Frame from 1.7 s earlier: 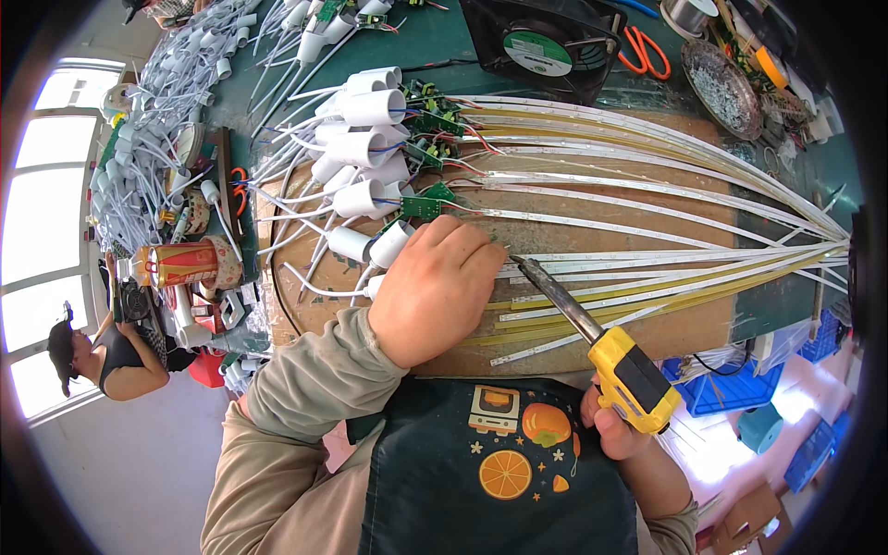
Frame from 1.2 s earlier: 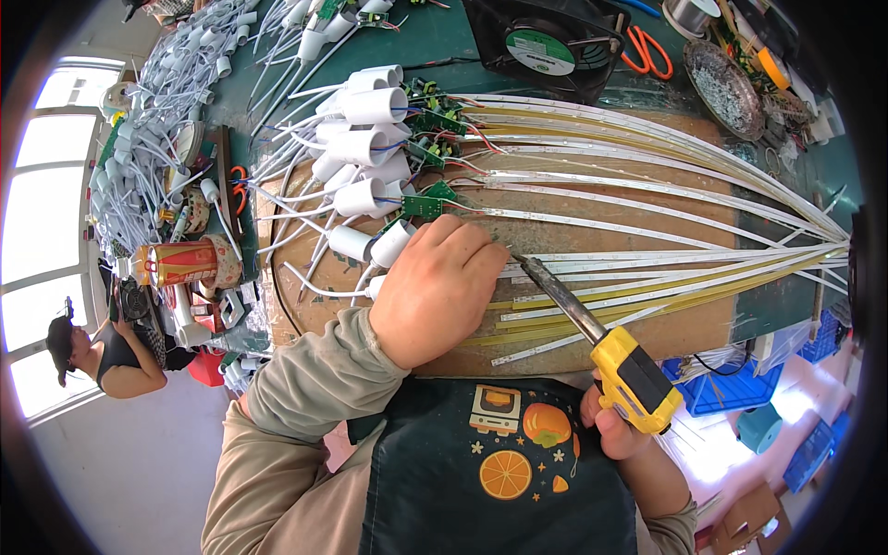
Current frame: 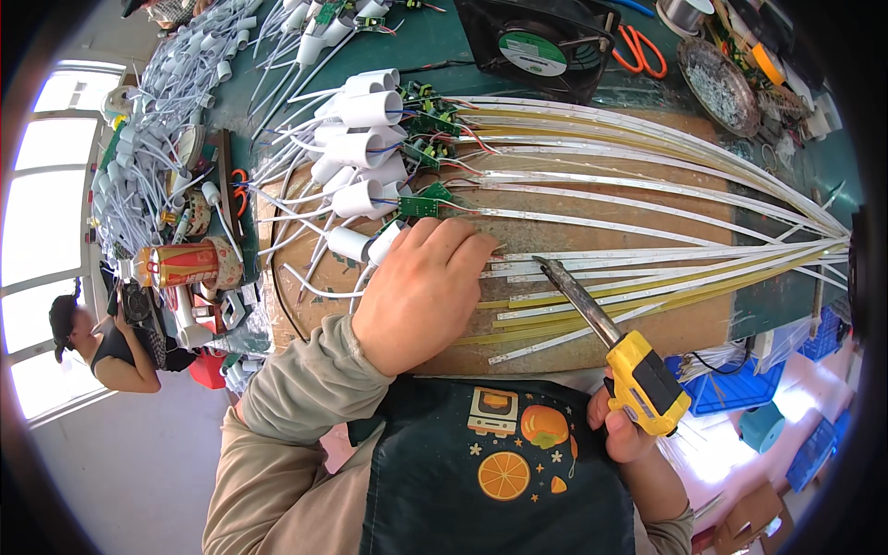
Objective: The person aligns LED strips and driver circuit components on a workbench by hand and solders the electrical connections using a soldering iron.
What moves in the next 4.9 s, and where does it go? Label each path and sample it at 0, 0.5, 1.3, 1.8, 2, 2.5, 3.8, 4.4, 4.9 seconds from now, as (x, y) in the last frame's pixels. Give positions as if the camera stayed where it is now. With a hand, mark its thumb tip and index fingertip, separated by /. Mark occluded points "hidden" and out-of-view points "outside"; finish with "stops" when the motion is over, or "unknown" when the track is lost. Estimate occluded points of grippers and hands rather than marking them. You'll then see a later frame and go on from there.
yellow soldering gun: (641, 377) (639, 376) (640, 378) (632, 375) (627, 373) (647, 374) (738, 317) (758, 332) (749, 330)
white socket with cable and driver board: hidden hidden (376, 288) (376, 287) (376, 288) hidden hidden (354, 104) (365, 70)
long white LED strip: (631, 251) (633, 251) (633, 251) (631, 252) (630, 251) hidden (622, 253) (658, 178) (651, 160)
left hand: (471, 268)/(490, 246) (487, 267)/(496, 253) (495, 262)/(494, 254) stops
right hand: (604, 411)/(605, 413) (604, 412)/(601, 415) (598, 423)/(603, 370) (583, 425)/(594, 369) (585, 420)/(592, 370) (601, 422)/(608, 361) (709, 354)/(707, 292) (734, 363)/(727, 301) (724, 358)/(718, 301)

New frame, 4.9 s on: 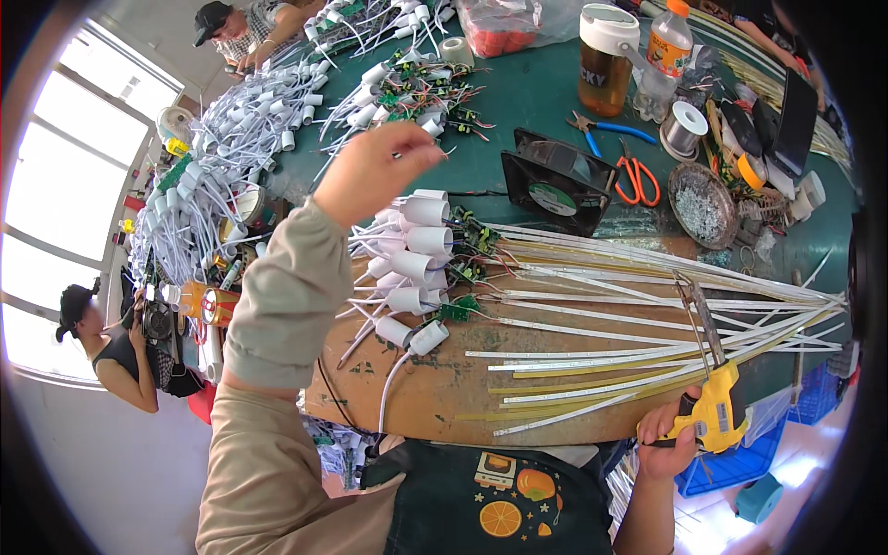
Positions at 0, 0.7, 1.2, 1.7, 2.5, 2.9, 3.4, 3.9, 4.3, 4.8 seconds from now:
white socket with cable and driver board: (373, 155) (372, 150) (319, 151) (341, 231) (390, 367) (388, 366) (383, 367) (386, 376) (389, 377) hidden
left hand: (433, 161)/(425, 147) (375, 160)/(364, 144) (328, 149)/(328, 128) (423, 390)/(431, 364) (488, 399)/(495, 353) (474, 401)/(487, 373) (460, 391)/(469, 379) (470, 375)/(474, 370) (474, 365)/(476, 358) (478, 356)/(484, 346)

